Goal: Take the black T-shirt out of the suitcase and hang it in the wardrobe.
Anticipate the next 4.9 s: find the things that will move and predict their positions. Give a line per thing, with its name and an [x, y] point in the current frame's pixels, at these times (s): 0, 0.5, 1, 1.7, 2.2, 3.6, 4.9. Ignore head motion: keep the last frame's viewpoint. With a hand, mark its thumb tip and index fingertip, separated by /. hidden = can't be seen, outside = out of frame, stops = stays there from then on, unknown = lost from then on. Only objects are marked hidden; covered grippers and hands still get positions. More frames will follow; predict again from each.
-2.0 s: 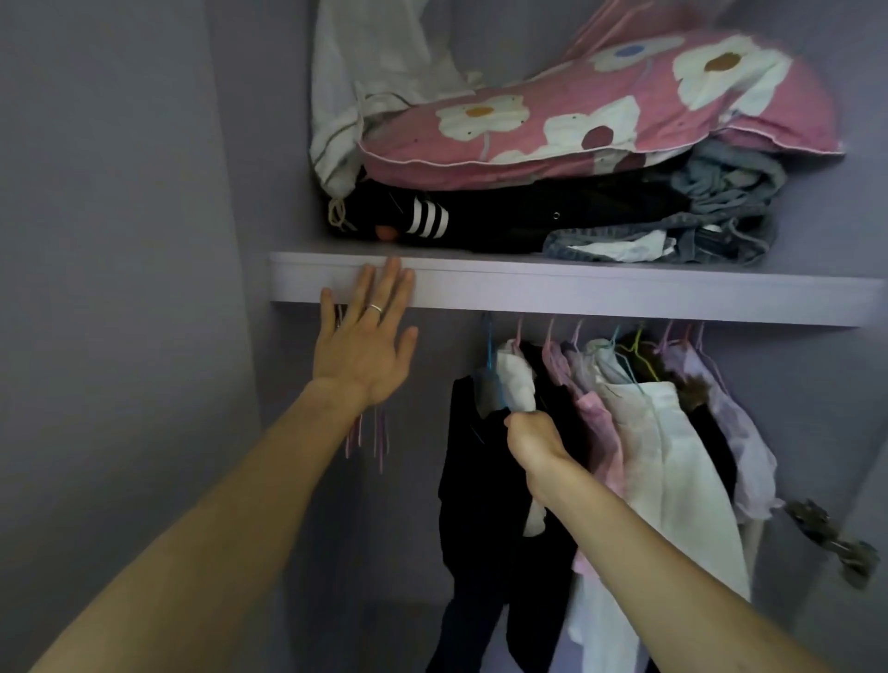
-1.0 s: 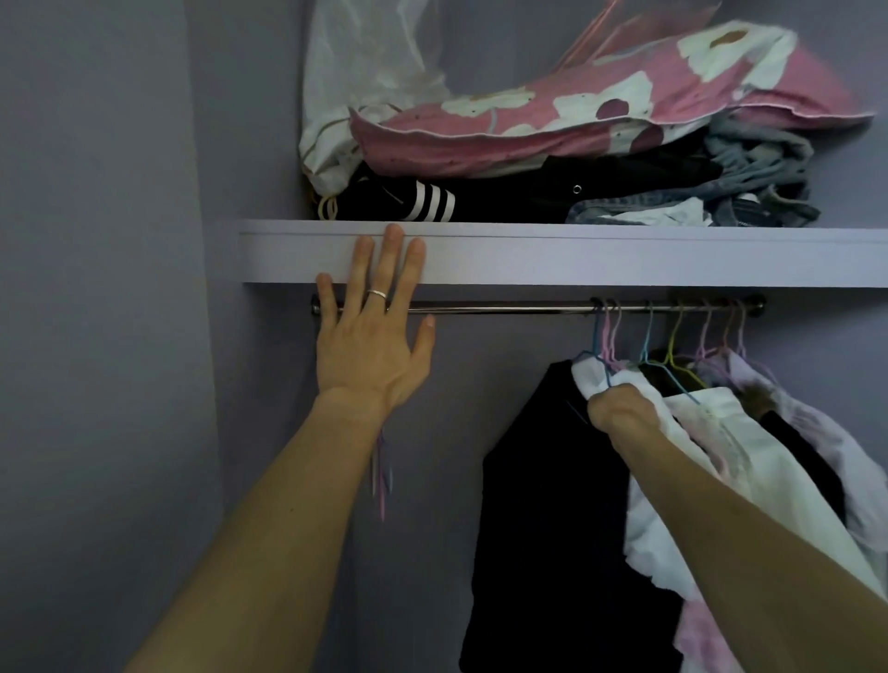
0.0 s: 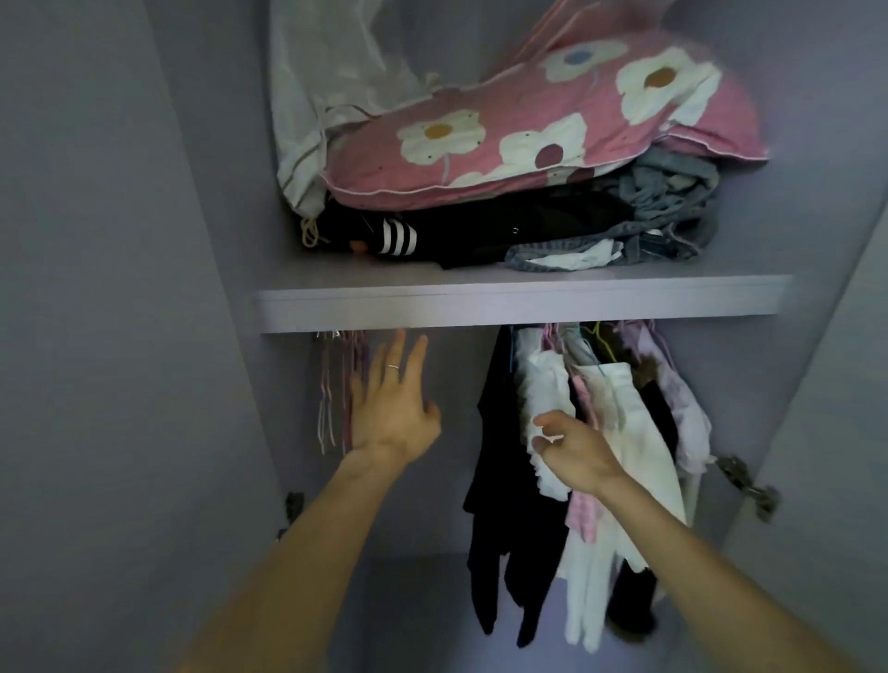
left hand: [429, 399]/[419, 332] outside/[731, 605] outside outside outside outside outside
right hand: [535, 437]/[532, 420] outside unknown

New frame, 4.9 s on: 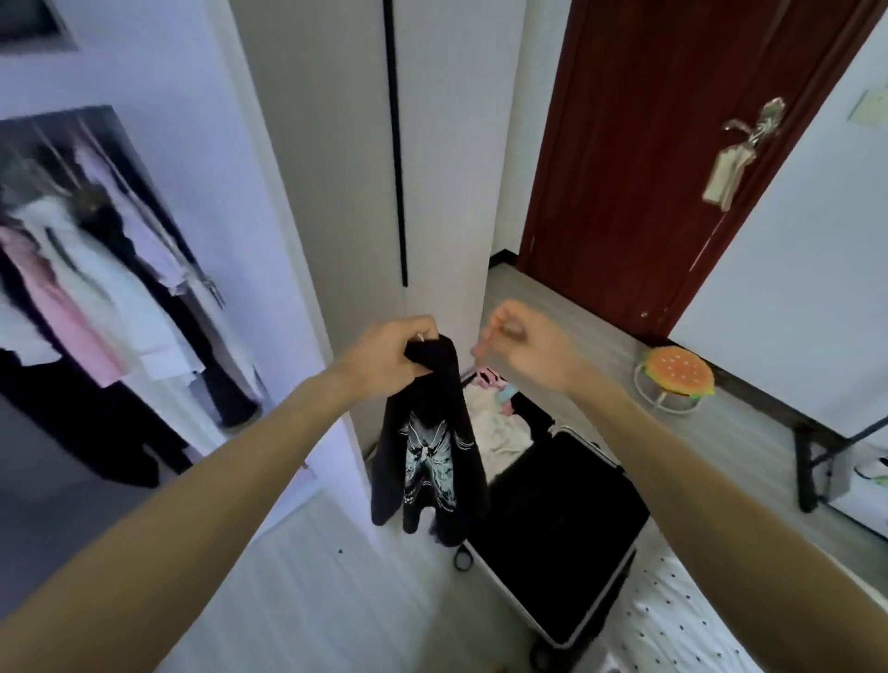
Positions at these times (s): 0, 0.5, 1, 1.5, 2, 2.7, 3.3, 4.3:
black butterfly T-shirt: [429, 447] [223, 512] [118, 452] [90, 450] [77, 466] [74, 496] [78, 484] outside
left hand: [428, 370]/[428, 356] [204, 391]/[183, 374] [21, 372]/outside outside outside outside outside outside
right hand: [477, 339]/[489, 338] [252, 400]/[271, 397] [149, 319]/[164, 309] [110, 305]/[115, 288] [142, 304]/[154, 287] [195, 323]/[178, 322] [55, 369]/[123, 374] outside

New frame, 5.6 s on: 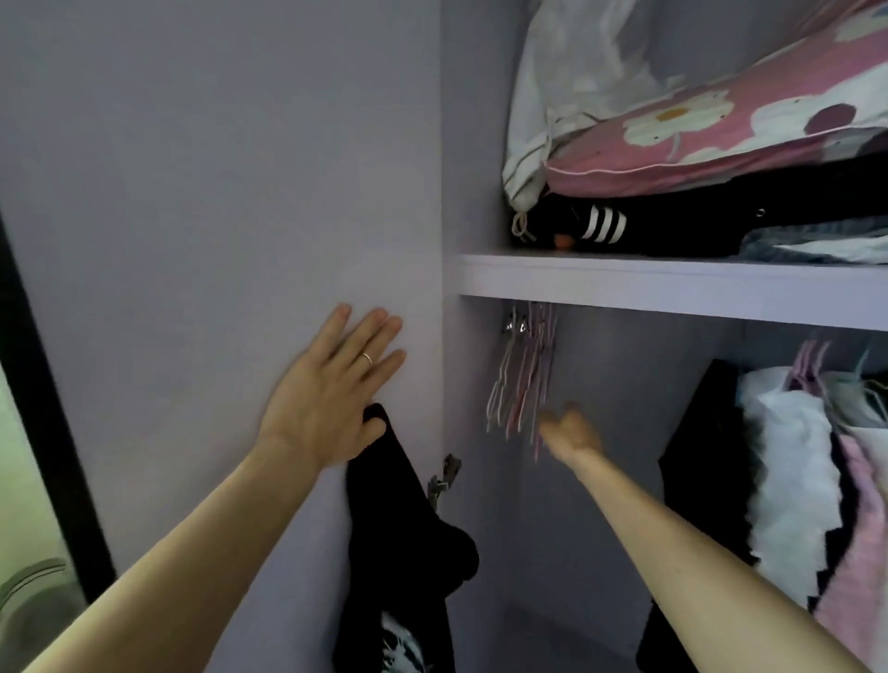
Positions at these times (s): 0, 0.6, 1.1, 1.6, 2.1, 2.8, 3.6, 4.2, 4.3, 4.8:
black butterfly T-shirt: [400, 555] [390, 559] [393, 596] outside outside outside outside outside outside outside
light blue hanger: hidden [554, 385] [648, 388] [831, 551] outside hidden outside outside outside outside
left hand: [393, 411]/[413, 340] [392, 421]/[409, 345] [401, 398]/[389, 416] [611, 560]/[611, 588] outside outside [875, 412]/[841, 429] outside outside outside
right hand: [544, 409]/[564, 411] [556, 391]/[559, 409] [666, 439]/[664, 495] outside outside unknown

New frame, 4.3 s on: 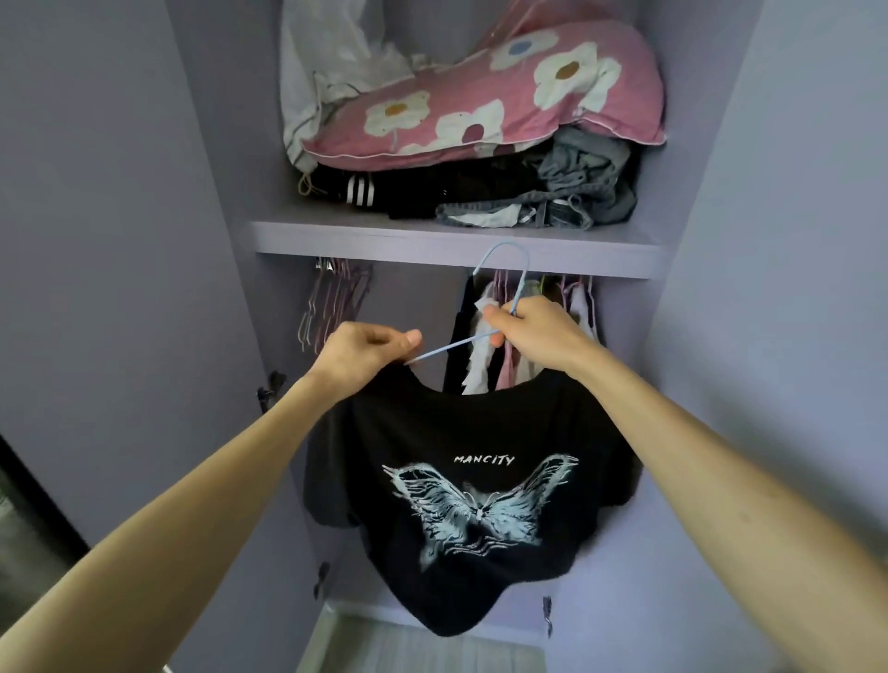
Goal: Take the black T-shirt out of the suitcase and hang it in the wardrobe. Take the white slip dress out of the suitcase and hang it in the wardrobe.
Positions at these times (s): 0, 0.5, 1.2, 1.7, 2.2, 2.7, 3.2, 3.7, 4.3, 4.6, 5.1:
black butterfly T-shirt: [475, 500] [475, 521] [441, 544] [386, 503] [405, 432] [415, 374] stops
light blue hanger: [493, 330] [504, 345] [446, 370] [418, 365] [441, 315] [458, 264] [450, 291] stops
left hand: [423, 336]/[417, 358] [468, 356]/[467, 362] [406, 370]/[409, 380] [341, 357]/[347, 343] [284, 345]/[273, 313] [275, 357]/[268, 321] [280, 375]/[282, 354] [383, 446]/[399, 417] outside outside outside
right hand: [488, 303]/[499, 346] [497, 319]/[503, 359] [519, 431]/[543, 458] [432, 393]/[441, 423] [422, 346]/[432, 343] [420, 311]/[433, 311] [422, 340]/[436, 332] [435, 506]/[441, 489] outside outside outside

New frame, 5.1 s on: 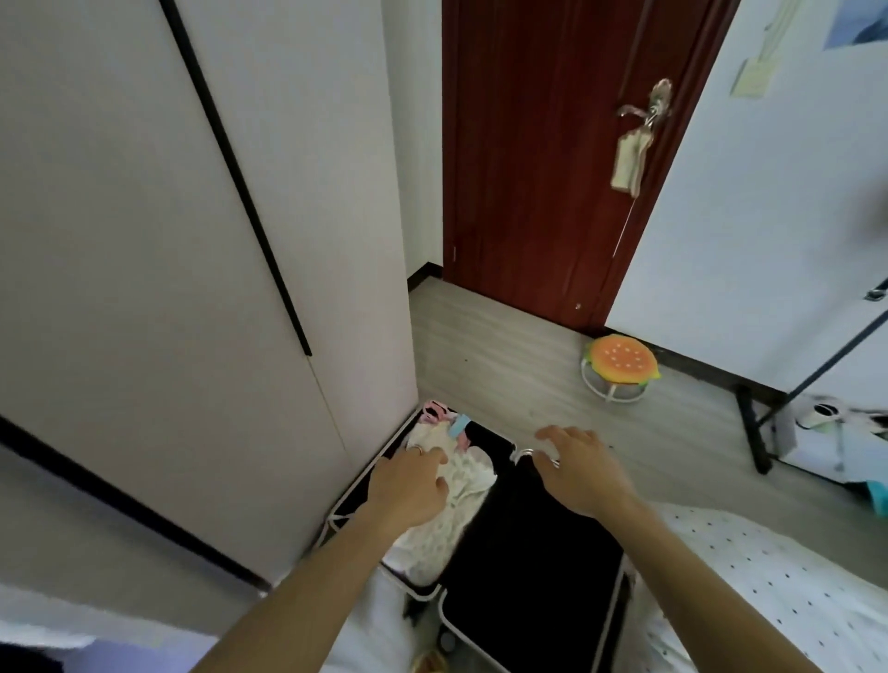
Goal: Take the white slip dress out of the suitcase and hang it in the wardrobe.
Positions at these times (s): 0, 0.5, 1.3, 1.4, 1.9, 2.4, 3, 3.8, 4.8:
white slip dress: [444, 506] [444, 506] [444, 506] [431, 497] [444, 459] [462, 484] [419, 649] outside outside
left hand: [443, 474]/[445, 453] [423, 490]/[420, 482] [405, 514]/[407, 505] [416, 512]/[416, 502] [441, 428]/[437, 433] [469, 358]/[464, 365] outside/[310, 638] outside outside
right hand: [537, 447]/[536, 431] [504, 468]/[506, 459] [456, 542]/[456, 532] [457, 543]/[460, 530] [470, 458]/[481, 443] [463, 389]/[460, 384] [458, 503]/[427, 498] outside outside

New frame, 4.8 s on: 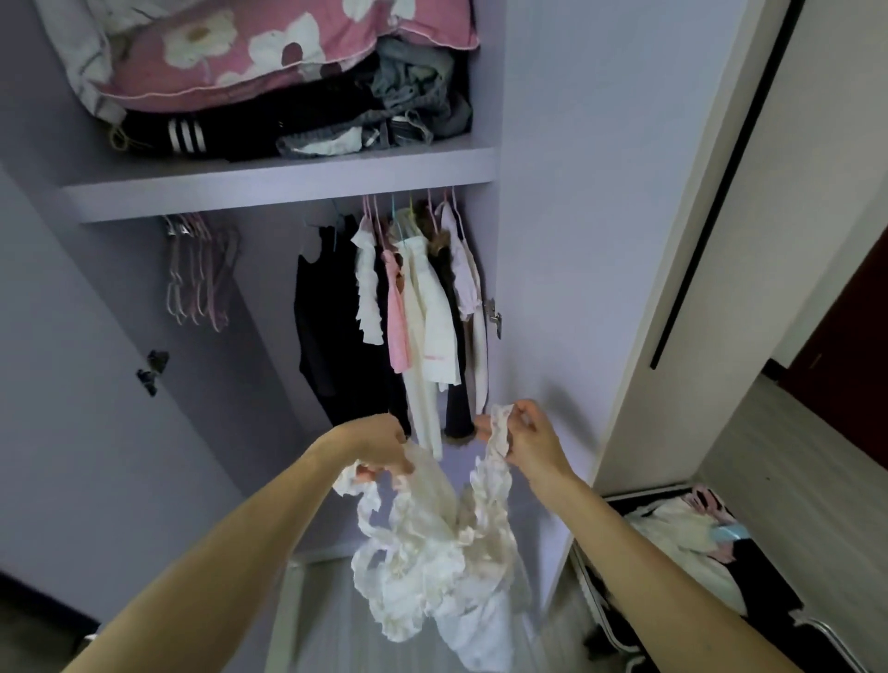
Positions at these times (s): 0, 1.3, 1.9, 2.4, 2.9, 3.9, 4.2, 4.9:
white slip dress: [444, 555] [466, 539] [422, 549] [196, 494] [108, 418] [87, 427] [92, 422] [238, 517]
pink hanger: hidden hidden hidden hidden hidden [201, 258] [229, 246] [296, 330]
left hand: [407, 467]/[392, 462] [462, 452]/[473, 449] [354, 425]/[362, 418] [155, 372]/[189, 350] [44, 318]/[26, 261] [40, 332]/[15, 273] [28, 344]/[11, 315] [244, 411]/[252, 410]
right hand: [511, 410]/[502, 420] [481, 391]/[493, 408] [426, 423]/[433, 440] [241, 415]/[243, 412] [193, 303]/[211, 301] [214, 257]/[219, 283] [243, 262]/[252, 281] [351, 372]/[370, 407]

